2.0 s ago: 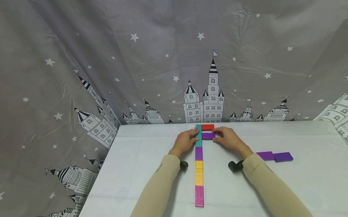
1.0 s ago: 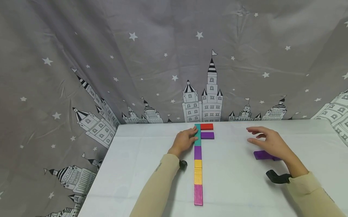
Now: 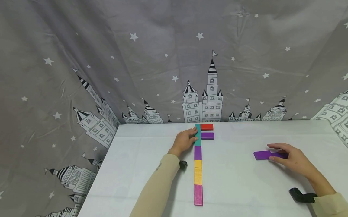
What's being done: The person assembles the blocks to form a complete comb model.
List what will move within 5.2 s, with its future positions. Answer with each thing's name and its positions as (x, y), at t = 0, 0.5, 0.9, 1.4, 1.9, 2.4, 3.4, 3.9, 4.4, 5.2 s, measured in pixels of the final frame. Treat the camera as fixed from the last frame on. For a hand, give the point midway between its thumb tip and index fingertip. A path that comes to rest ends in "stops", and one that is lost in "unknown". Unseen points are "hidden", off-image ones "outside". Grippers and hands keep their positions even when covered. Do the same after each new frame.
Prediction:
bright purple rectangular block: (263, 155) (263, 155) (263, 154) (262, 151) (258, 149) (250, 148) (228, 146) (220, 146) (214, 146) (208, 145)
right hand: (261, 151) (259, 154) (258, 155) (257, 151) (253, 150) (246, 149) (224, 147) (216, 145) (210, 145) (204, 144)

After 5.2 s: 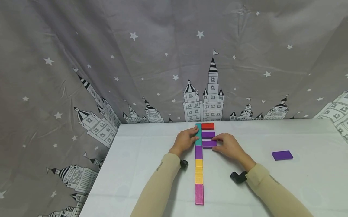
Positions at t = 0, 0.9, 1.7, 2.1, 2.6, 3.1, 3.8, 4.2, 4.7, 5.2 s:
right hand: (205, 144) (205, 144) (209, 141) (223, 137) (246, 140) (265, 145) (277, 151) (278, 153) (279, 155) (275, 153)

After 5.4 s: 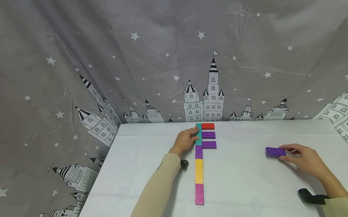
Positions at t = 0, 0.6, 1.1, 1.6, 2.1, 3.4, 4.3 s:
dark purple rectangular block: (276, 152) (264, 151) (253, 151) (241, 152) (228, 153) (211, 155) (210, 155)
right hand: (272, 152) (260, 153) (249, 152) (237, 152) (225, 154) (207, 155) (206, 156)

